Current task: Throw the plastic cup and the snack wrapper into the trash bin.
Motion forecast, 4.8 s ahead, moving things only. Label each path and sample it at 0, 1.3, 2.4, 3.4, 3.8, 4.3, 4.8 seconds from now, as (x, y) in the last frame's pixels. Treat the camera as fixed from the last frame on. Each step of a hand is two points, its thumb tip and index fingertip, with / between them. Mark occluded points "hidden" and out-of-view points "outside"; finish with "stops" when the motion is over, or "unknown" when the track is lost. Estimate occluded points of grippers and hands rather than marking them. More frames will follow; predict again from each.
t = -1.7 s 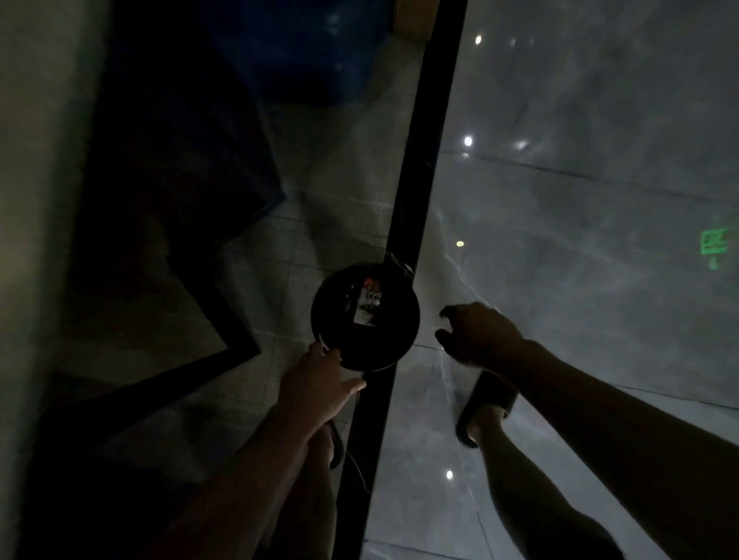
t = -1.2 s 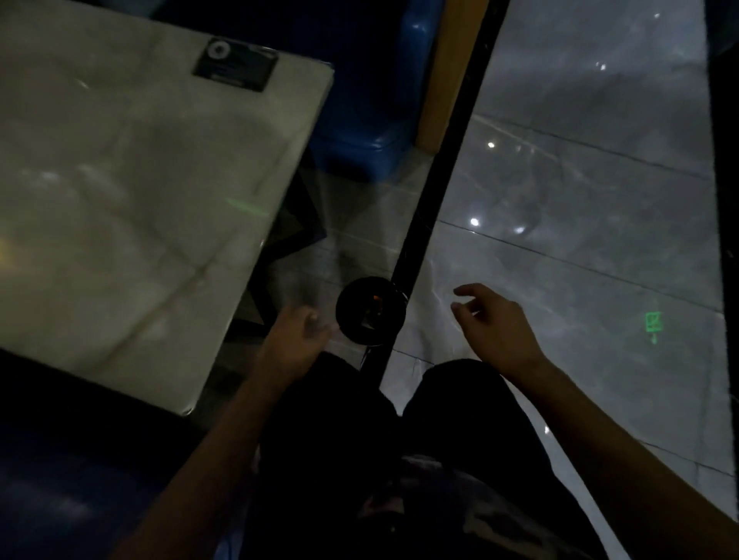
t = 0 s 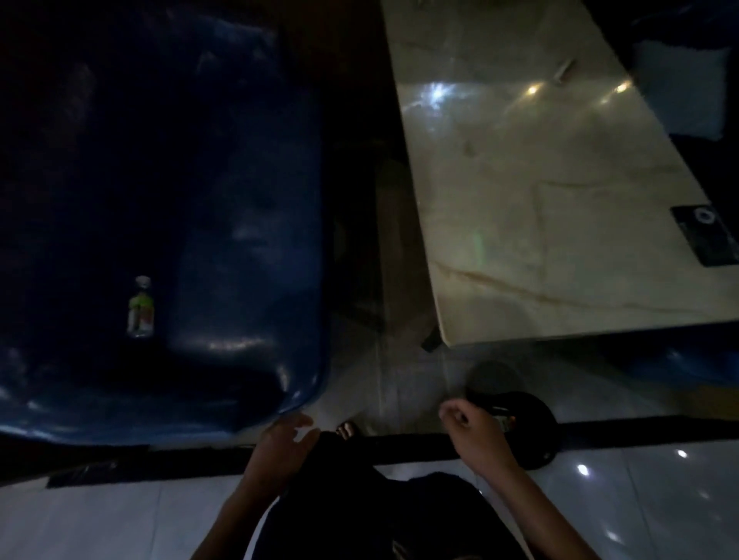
clear plastic cup: hidden (463, 52) (463, 52) (463, 52) (455, 52) (452, 33) (458, 8)
left hand: (316, 434)/(311, 427) (306, 194)/(310, 187) (394, 43)/(394, 46) (446, 15)/(470, 1) (458, 19)/(466, 20) outside outside
right hand: (442, 411)/(438, 412) (442, 163)/(440, 167) (450, 119)/(451, 126) (398, 83)/(415, 97) (395, 89)/(415, 102) (433, 11)/(443, 54) outside

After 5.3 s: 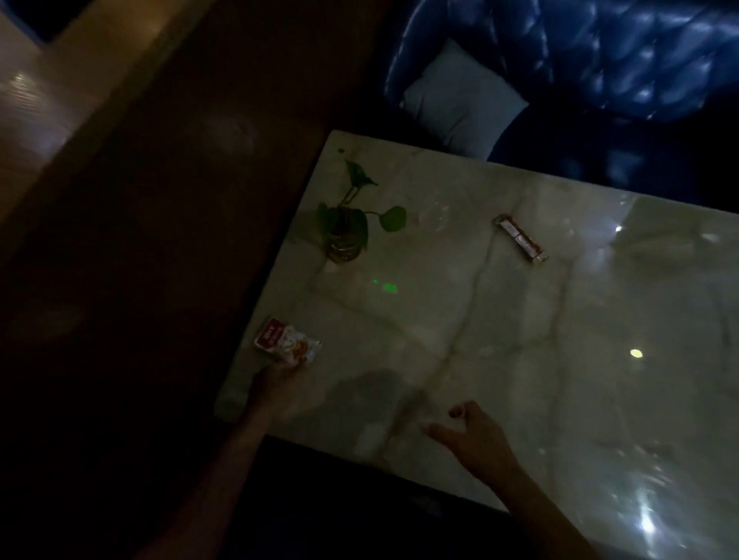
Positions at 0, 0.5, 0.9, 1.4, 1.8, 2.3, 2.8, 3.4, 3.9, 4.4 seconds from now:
clear plastic cup: (446, 432) (462, 469) (465, 470) (433, 447) (442, 484) outside outside outside outside outside
red and white snack packet: (286, 343) (289, 337) (296, 344) (386, 407) (408, 447) (499, 468) (655, 534) outside outside outside
left hand: (305, 365)/(300, 380) (293, 343)/(273, 352) (294, 353)/(289, 358) (370, 412)/(371, 414) (419, 422)/(442, 438) (527, 460)/(537, 470) (677, 538)/(682, 544) outside outside outside
right hand: (421, 427)/(449, 423) (438, 472)/(459, 443) (440, 480)/(455, 451) (428, 420)/(411, 418) (431, 440)/(417, 445) (655, 539)/outside outside outside outside outside

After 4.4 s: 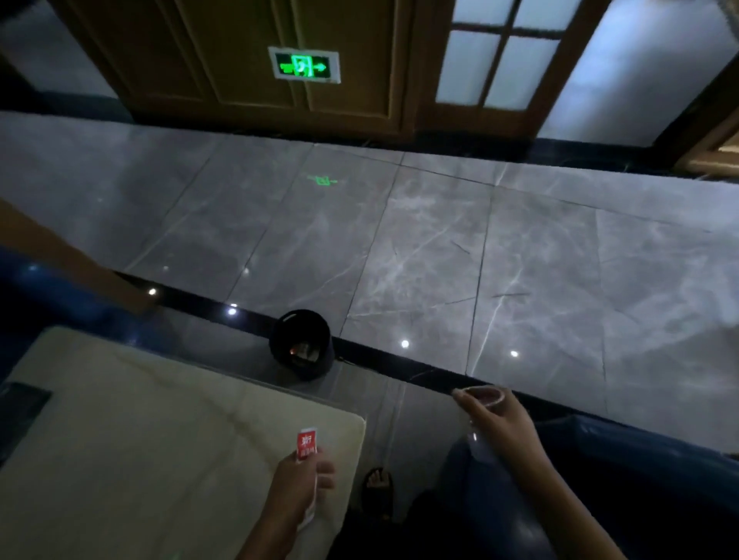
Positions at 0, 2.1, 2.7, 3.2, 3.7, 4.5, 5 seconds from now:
clear plastic cup: (484, 421) (254, 221) (284, 242) (302, 280) (301, 307) (300, 307) (290, 313)
red and white snack packet: (307, 471) (338, 338) (376, 277) (329, 336) (310, 352) (299, 349) (301, 350)
left hand: (324, 462)/(331, 460) (316, 296)/(323, 289) (333, 276)/(347, 268) (305, 315)/(317, 320) (293, 331)/(297, 336) (290, 329)/(290, 353) (323, 330)/(301, 359)
right hand: (459, 401)/(466, 397) (240, 230)/(252, 240) (276, 258)/(281, 257) (291, 293)/(294, 292) (290, 314)/(296, 314) (295, 316)/(297, 316) (292, 320)/(291, 320)

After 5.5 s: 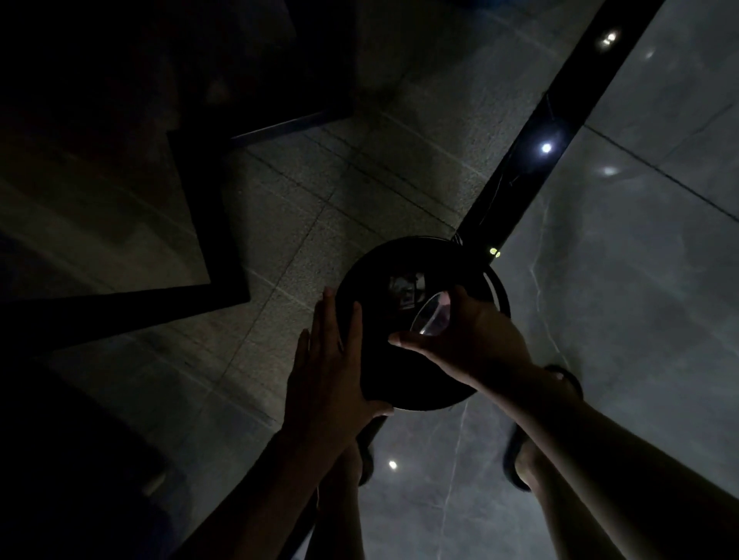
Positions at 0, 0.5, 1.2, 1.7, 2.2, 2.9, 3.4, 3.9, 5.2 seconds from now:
left hand: (405, 407)/(355, 299) (404, 399)/(356, 294) (386, 531)/(317, 461) unknown
right hand: (389, 347)/(427, 309) (460, 368)/(490, 296) outside unknown

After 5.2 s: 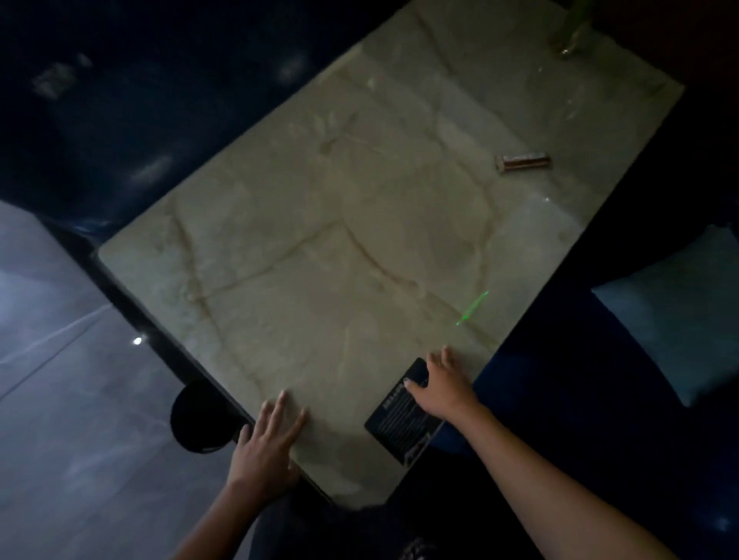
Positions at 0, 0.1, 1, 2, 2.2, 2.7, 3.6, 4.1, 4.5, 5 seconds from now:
long brown snack wrapper: (523, 163) (523, 163) (523, 163) (523, 163) (523, 163) (523, 163) (527, 161) (537, 142) (566, 138) (548, 172)
left hand: (298, 463)/(306, 405) (298, 459)/(306, 403) (304, 447)/(303, 405) (459, 265)/(454, 227) (473, 248)/(461, 219) (483, 231)/(464, 218) (525, 166)/(519, 159) (541, 140)/(543, 147) (576, 124)/(573, 145) (557, 153)/(560, 161)
right hand: (404, 384)/(432, 350) (401, 392)/(432, 351) (450, 312)/(459, 264) (469, 303)/(461, 264) (512, 248)/(498, 221) (559, 210)/(551, 186) (564, 205)/(552, 185) (569, 139)/(559, 146) (551, 111)/(546, 122) (547, 143)/(541, 149)

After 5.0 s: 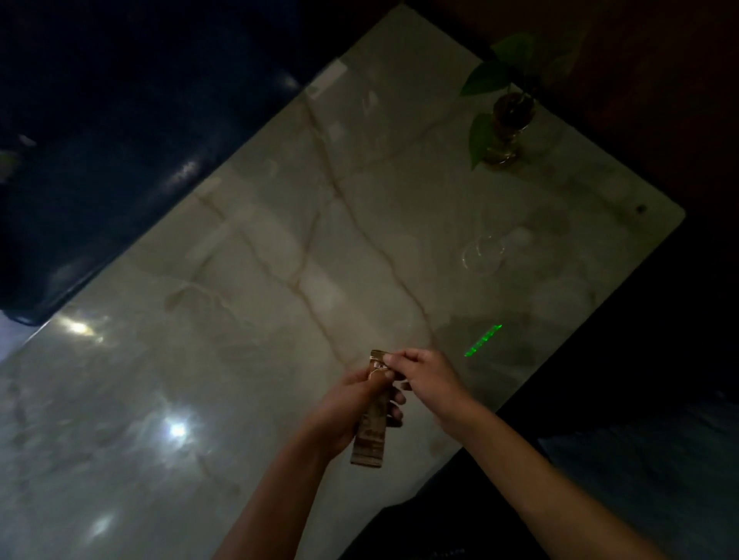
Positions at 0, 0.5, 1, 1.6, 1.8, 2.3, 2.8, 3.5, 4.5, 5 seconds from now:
long brown snack wrapper: (373, 409) (327, 392) (330, 384) (330, 423) (323, 419) (267, 496) outside outside outside outside
clear plastic cup: (484, 254) (481, 260) (470, 254) (383, 370) (370, 375) (314, 436) (240, 517) (219, 549) outside outside
left hand: (392, 378)/(402, 383) (326, 398)/(328, 396) (328, 391)/(328, 393) (332, 369)/(347, 380) (332, 377)/(341, 377) (281, 455)/(277, 458) outside outside outside outside
right hand: (385, 359)/(380, 361) (467, 270)/(480, 247) (461, 259)/(481, 246) (376, 392)/(388, 360) (357, 402)/(371, 366) (298, 475)/(288, 420) outside/(197, 527) outside/(183, 556) outside outside

